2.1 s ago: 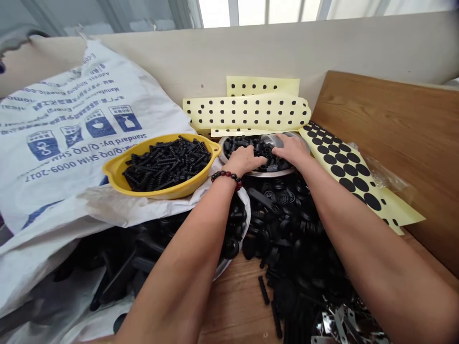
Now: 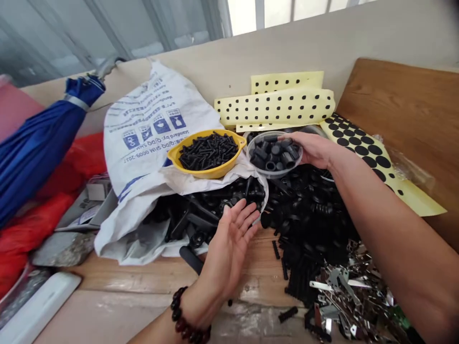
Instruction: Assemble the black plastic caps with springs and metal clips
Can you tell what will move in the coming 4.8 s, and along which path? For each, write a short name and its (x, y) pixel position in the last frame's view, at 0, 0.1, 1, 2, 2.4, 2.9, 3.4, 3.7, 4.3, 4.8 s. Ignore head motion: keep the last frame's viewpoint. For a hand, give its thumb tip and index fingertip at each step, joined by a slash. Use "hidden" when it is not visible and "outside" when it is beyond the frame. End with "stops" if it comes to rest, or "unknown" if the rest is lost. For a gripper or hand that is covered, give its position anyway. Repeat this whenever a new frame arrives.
small clear plastic bowl: (275, 155) (273, 162) (251, 237) (298, 128) (297, 134) (298, 137) (299, 137) (299, 135) (293, 148) (288, 149)
left hand: (228, 203)/(247, 198) (219, 222)/(238, 213) (232, 255)/(236, 229) (268, 234)/(276, 216) (274, 156)/(275, 150) (289, 158)/(274, 149) (284, 150)/(274, 147) (289, 157)/(274, 148) (277, 146)/(272, 143) (291, 135)/(289, 132)

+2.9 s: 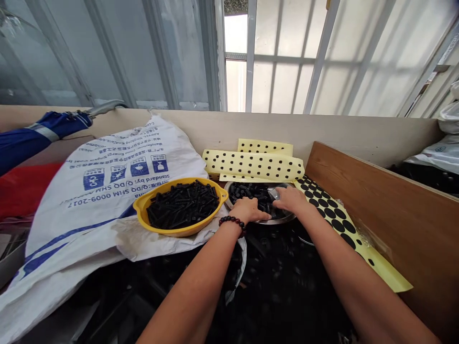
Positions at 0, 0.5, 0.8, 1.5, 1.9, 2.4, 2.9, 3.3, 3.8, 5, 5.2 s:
small clear plastic bowl: (276, 195) (277, 195) (277, 193) (272, 205) (268, 205) (267, 194) (255, 209) (233, 255) (211, 338) (213, 318) (219, 317)
left hand: (269, 217)/(254, 204) (264, 207)/(254, 202) (269, 215)/(254, 203) (258, 201)/(253, 197) (271, 193)/(268, 189) (268, 194)/(273, 184) outside (195, 338)/(195, 333) outside/(188, 339) outside outside
right hand: (276, 199)/(277, 193) (273, 201)/(278, 195) (273, 201)/(278, 194) (266, 198)/(271, 196) (265, 197)/(265, 197) (274, 186)/(271, 188) (276, 202)/(261, 198) (253, 242)/(235, 230) (224, 321)/(208, 281) outside/(204, 314) outside/(209, 313)

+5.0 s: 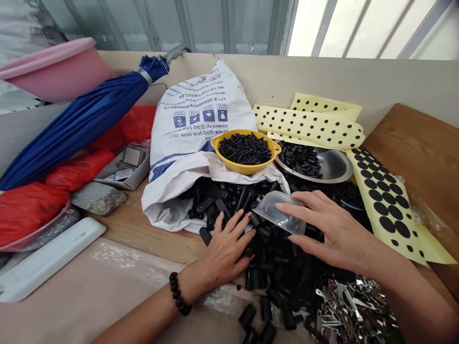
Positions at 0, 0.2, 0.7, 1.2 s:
small clear plastic bowl: (281, 212) (286, 212) (290, 214) (298, 214)
left hand: (250, 253)/(256, 235) (251, 258)/(257, 237) (259, 235)/(254, 224) (264, 226)/(261, 221)
right hand: (296, 233)/(277, 208) (302, 233)/(281, 207) (309, 236)/(289, 208) (317, 234)/(299, 204)

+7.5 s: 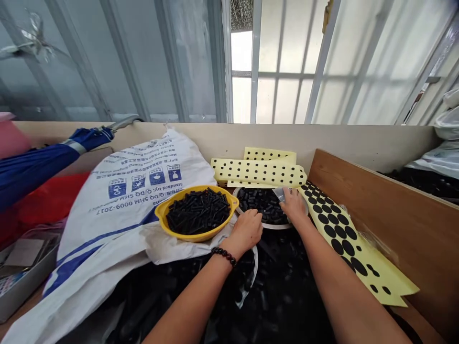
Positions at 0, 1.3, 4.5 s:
left hand: (259, 225)/(262, 225) (261, 216)/(258, 209) outside/(245, 313)

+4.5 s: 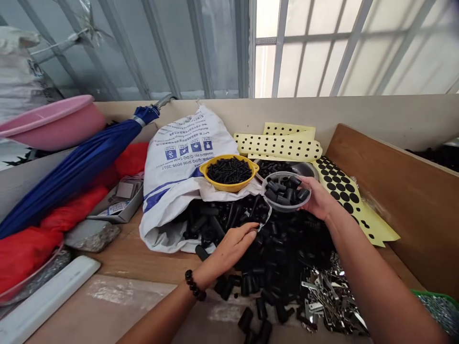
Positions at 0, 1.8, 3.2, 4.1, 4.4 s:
small clear plastic bowl: hidden (263, 219) (266, 164) (297, 167) (298, 168)
left hand: (254, 233)/(261, 226) (240, 227)/(247, 219) (228, 187)/(231, 188) (216, 177)/(207, 170) (216, 179)/(212, 176)

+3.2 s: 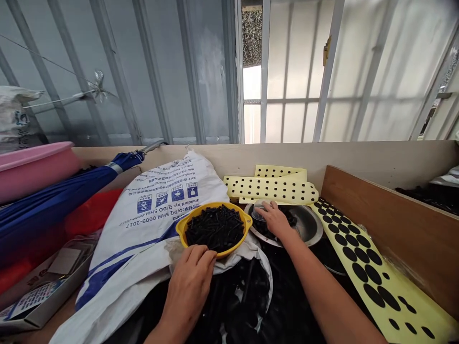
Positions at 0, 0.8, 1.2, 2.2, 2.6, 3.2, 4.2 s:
small clear plastic bowl: (262, 211) (299, 215) (300, 216) (308, 220) (312, 215) hidden hidden
yellow basket of black springs: (214, 229) (215, 230) (216, 230) (267, 208) (276, 212) (272, 215) (275, 216)
left hand: (213, 258)/(217, 256) (198, 240)/(188, 228) (199, 242)/(194, 236) (247, 225)/(248, 212) (260, 206)/(258, 207) (254, 213)/(251, 212) (258, 217)/(256, 216)
right hand: (272, 219)/(257, 210) (300, 222)/(299, 209) (300, 224)/(302, 210) (298, 227)/(308, 216) (301, 226)/(308, 215) (292, 209)/(290, 200) (274, 215)/(278, 209)

